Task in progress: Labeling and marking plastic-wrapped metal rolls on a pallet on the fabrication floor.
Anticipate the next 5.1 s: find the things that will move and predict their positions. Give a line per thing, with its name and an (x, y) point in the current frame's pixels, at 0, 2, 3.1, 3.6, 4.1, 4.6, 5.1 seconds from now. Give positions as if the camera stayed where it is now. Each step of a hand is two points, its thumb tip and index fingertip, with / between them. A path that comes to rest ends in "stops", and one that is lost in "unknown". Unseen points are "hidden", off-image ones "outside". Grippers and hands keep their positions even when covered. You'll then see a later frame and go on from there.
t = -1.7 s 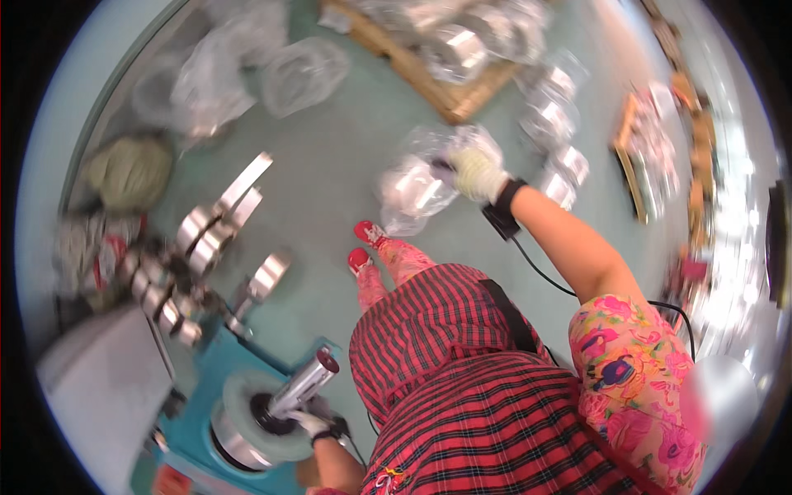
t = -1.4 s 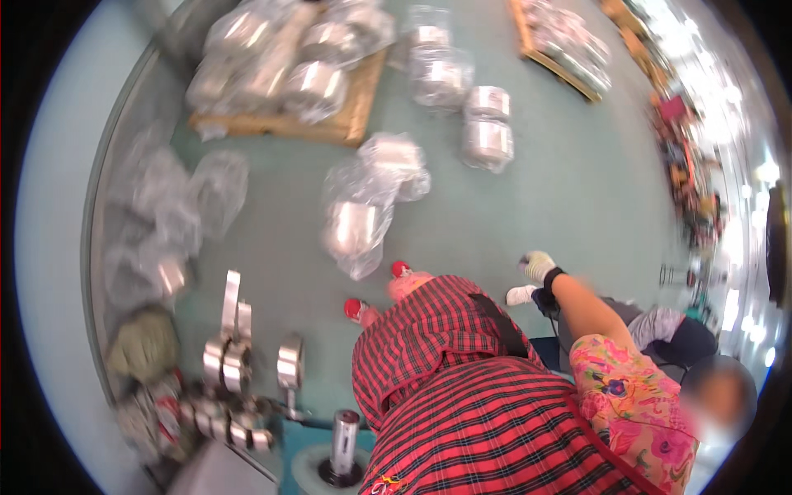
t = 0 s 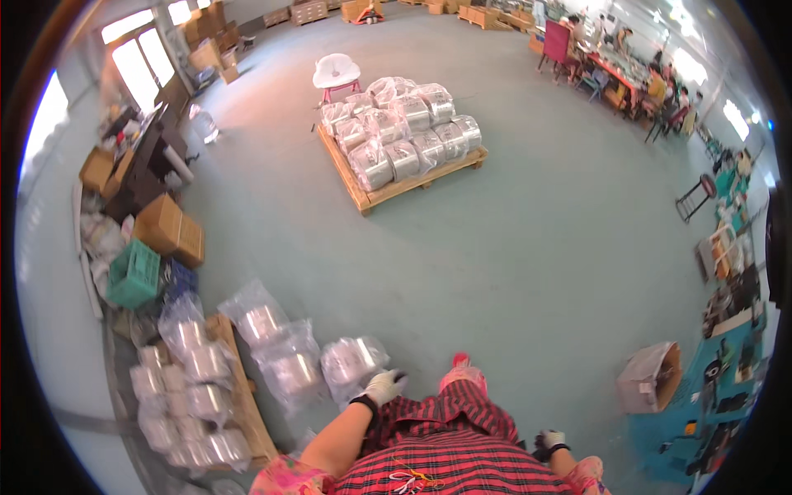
shiny metal foil roll: (350, 135) (350, 135) (359, 123) (362, 125) (363, 127) (361, 117) (361, 117)
clear plastic bag: (350, 132) (350, 132) (360, 132) (362, 138) (371, 144) (368, 129) (360, 127)
left hand: (404, 380)/(400, 374) (260, 77)/(259, 81) (356, 108)/(360, 112) (355, 112)/(361, 116) (360, 114)/(364, 117) (350, 121)/(353, 125) (354, 120)/(356, 123)
right hand: (538, 430)/(535, 431) (306, 140)/(305, 144) (340, 118)/(341, 123) (353, 135)/(354, 141) (360, 143)/(359, 149) (351, 125)/(353, 129) (333, 122)/(335, 121)

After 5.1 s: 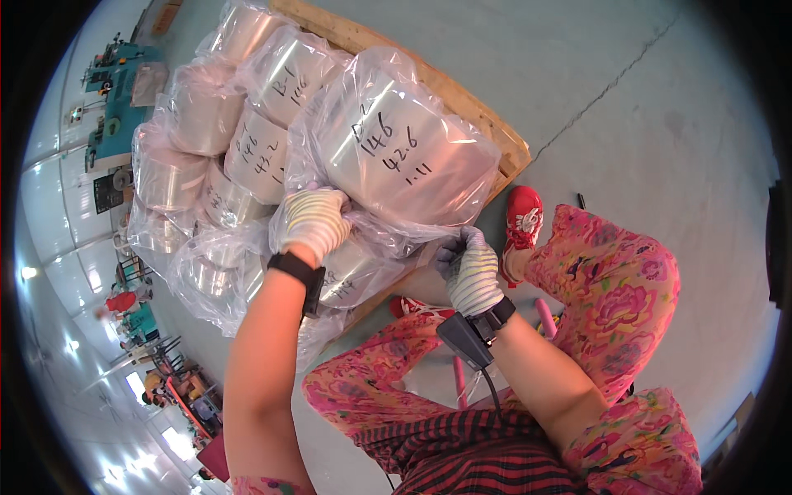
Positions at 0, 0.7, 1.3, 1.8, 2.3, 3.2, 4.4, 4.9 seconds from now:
shiny metal foil roll: (350, 266) (350, 266) (350, 266) (350, 266) (350, 266) (342, 229) (349, 226) (347, 215)
clear plastic bag: (377, 245) (331, 228) (310, 249) (329, 255) (299, 232) (287, 196) (313, 197) (308, 190)
left hand: (344, 223)/(335, 209) (262, 257)/(235, 247) (415, 285)/(408, 271) (379, 329)/(369, 331) (354, 288)/(335, 272) (287, 210)/(290, 209) (310, 241)/(315, 246) (302, 234)/(312, 232)
right hand: (464, 225)/(452, 233) (385, 160)/(368, 187) (312, 280)/(296, 266) (324, 251)/(306, 229) (306, 236)/(310, 222) (318, 233)/(329, 203) (347, 223)/(356, 188) (342, 198)/(354, 162)

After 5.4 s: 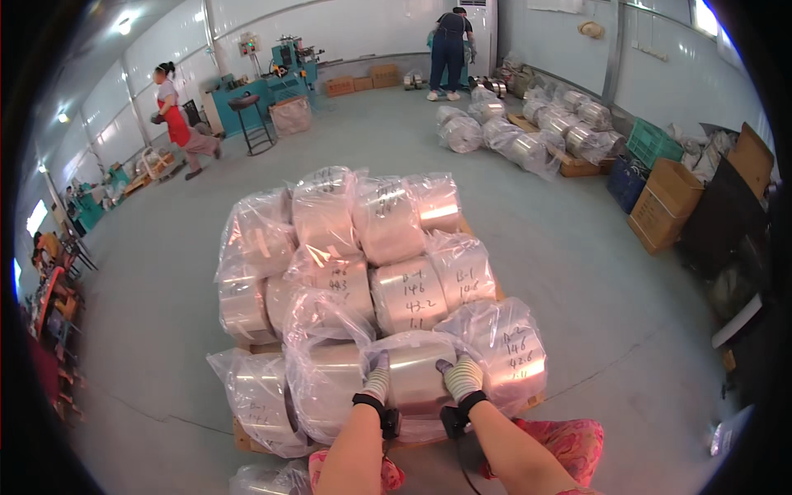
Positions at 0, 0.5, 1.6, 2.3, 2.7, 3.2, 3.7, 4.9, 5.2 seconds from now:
shiny metal foil roll: (415, 375) (422, 391) (420, 375) (411, 367) (411, 363) (408, 371) (419, 379) (430, 431) (430, 431)
clear plastic bag: (412, 343) (415, 354) (412, 327) (402, 325) (404, 326) (403, 324) (412, 335) (424, 399) (424, 401)
strip of white tape: hidden hidden (409, 340) (401, 338) (401, 334) (400, 338) hidden (432, 425) (432, 428)
left hand: (382, 349)/(366, 349) (386, 398)/(372, 391) (400, 343)/(395, 344) (391, 352)/(390, 352) (392, 356)/(378, 359) (387, 356)/(372, 370) (392, 362)/(374, 367) (416, 441)/(402, 426) (415, 417)/(405, 403)
right hand: (435, 363)/(454, 356) (463, 401)/(467, 399) (429, 348)/(431, 349) (434, 332)/(429, 333) (440, 333)/(438, 329) (424, 359)/(442, 358) (444, 373)/(458, 375) (469, 431)/(477, 424) (466, 439)/(473, 429)

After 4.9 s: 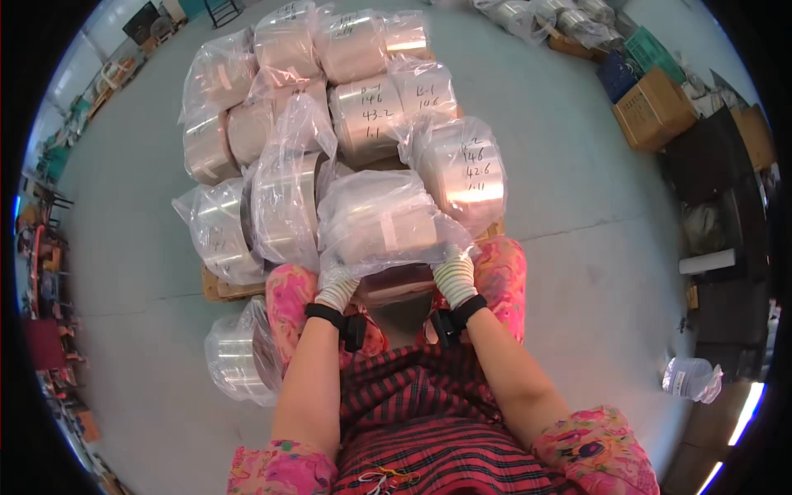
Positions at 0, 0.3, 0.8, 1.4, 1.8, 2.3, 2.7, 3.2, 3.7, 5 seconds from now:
shiny metal foil roll: (387, 241) (386, 237) (395, 238) (388, 238) (390, 239) (390, 239) (390, 238) (388, 239) (387, 238) (408, 205)
clear plastic bag: (384, 208) (381, 202) (393, 180) (378, 172) stops
strip of white tape: (389, 230) (388, 228) (389, 232) (389, 232) (389, 238) (390, 237) (390, 236) (389, 236) (387, 233) (425, 224)
left hand: (373, 254)/(360, 238) (371, 219)/(362, 204) (389, 189)/(395, 188) (372, 203)/(390, 193) (370, 201)/(386, 196) (373, 203)/(388, 195) (374, 201)/(388, 191) (372, 205)/(386, 191) (377, 246)/(385, 202) (382, 226)/(385, 214)
right hand: (430, 253)/(439, 248) (427, 260)/(434, 253) (431, 268)/(439, 254) (390, 213)/(380, 208) (394, 212)/(387, 206) (394, 209)/(385, 205) (390, 205)/(389, 199) (389, 206)/(387, 206) (398, 216)/(393, 212) (395, 240)/(432, 197)

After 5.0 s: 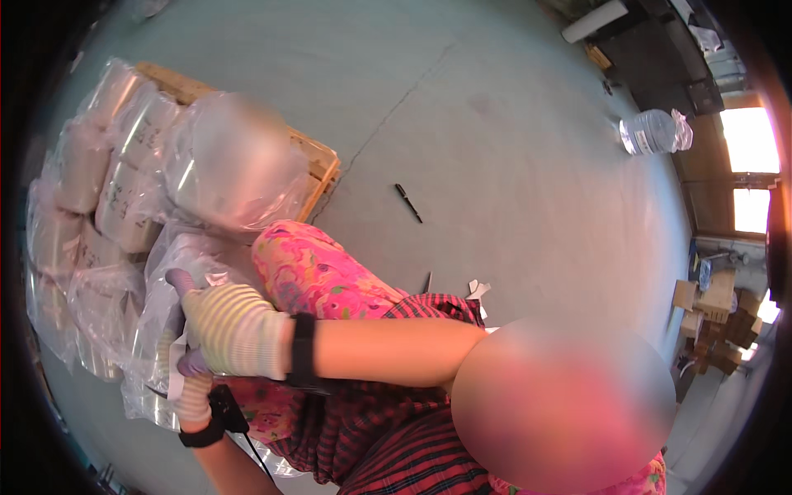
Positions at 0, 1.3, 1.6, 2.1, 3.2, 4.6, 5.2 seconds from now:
shiny metal foil roll: (198, 278) (193, 306) (209, 284) (211, 312) (217, 323) (225, 321) (224, 322)
yellow-handled scissors: (427, 285) (442, 294) (424, 269) hidden (445, 286) (402, 294) (404, 298)
strip of white tape: (176, 369) (187, 393) (212, 417) (312, 458) (299, 443) (327, 431) (331, 429)
left hand: (195, 332)/(195, 305) (217, 351)/(192, 338) (228, 372)/(220, 359) (281, 415)/(259, 395) (295, 395)/(281, 390) (317, 396)/(337, 391) (318, 396)/(340, 391)
right hand: (198, 364)/(189, 270) (429, 296)/(434, 298) (418, 248)/(418, 254) (426, 276)/(435, 266) (420, 322)/(408, 316) (364, 349)/(367, 342) (359, 345)/(349, 345)

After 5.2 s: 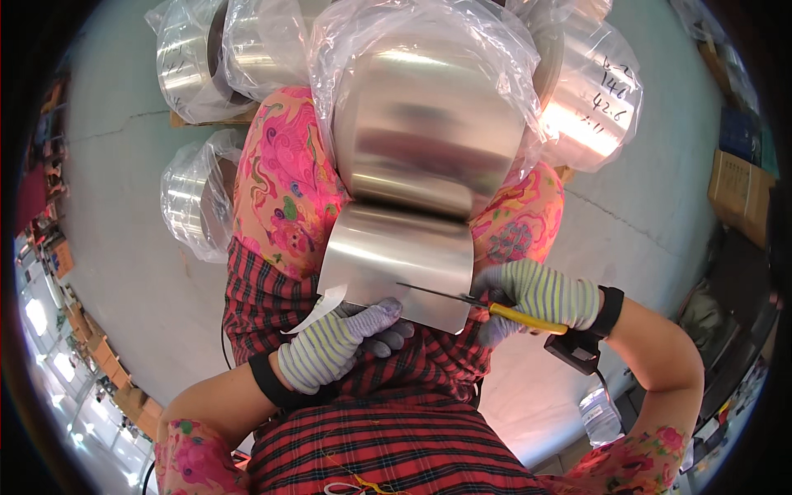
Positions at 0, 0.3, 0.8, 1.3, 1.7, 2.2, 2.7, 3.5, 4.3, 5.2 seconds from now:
shiny metal foil roll: (424, 121) (427, 122) (428, 123) (425, 123) (429, 121) (433, 121) (432, 121) (450, 121) (445, 114) (433, 113)
yellow-handled scissors: (485, 306) (481, 308) (463, 299) (453, 298) (446, 299) (443, 298) (431, 291) (416, 294) (476, 263) hidden
strip of white tape: (319, 308) (317, 307) (315, 310) (312, 318) (288, 308) (293, 312) (291, 315) (294, 306) (316, 287) (405, 301)
narrow metal foil strip: hidden hidden hidden hidden hidden (409, 317) (405, 315) (397, 310) (409, 292) hidden
left hand: (396, 302)/(402, 315) (390, 301)/(403, 321) (390, 305)/(400, 324) (395, 310)/(401, 322) (362, 295)/(374, 312) (369, 299)/(381, 314) (370, 301)/(385, 313) (372, 296)/(382, 310) (389, 273)/(383, 247) (418, 271)/(425, 245)
right hand: (487, 326)/(467, 305) (491, 326)/(453, 292) (461, 311)/(437, 310) (450, 331)/(430, 305) (444, 329)/(425, 304) (439, 322)/(432, 309) (426, 315)/(415, 312) (406, 303)/(401, 313) (471, 269)/(483, 266) (459, 286)/(468, 258)

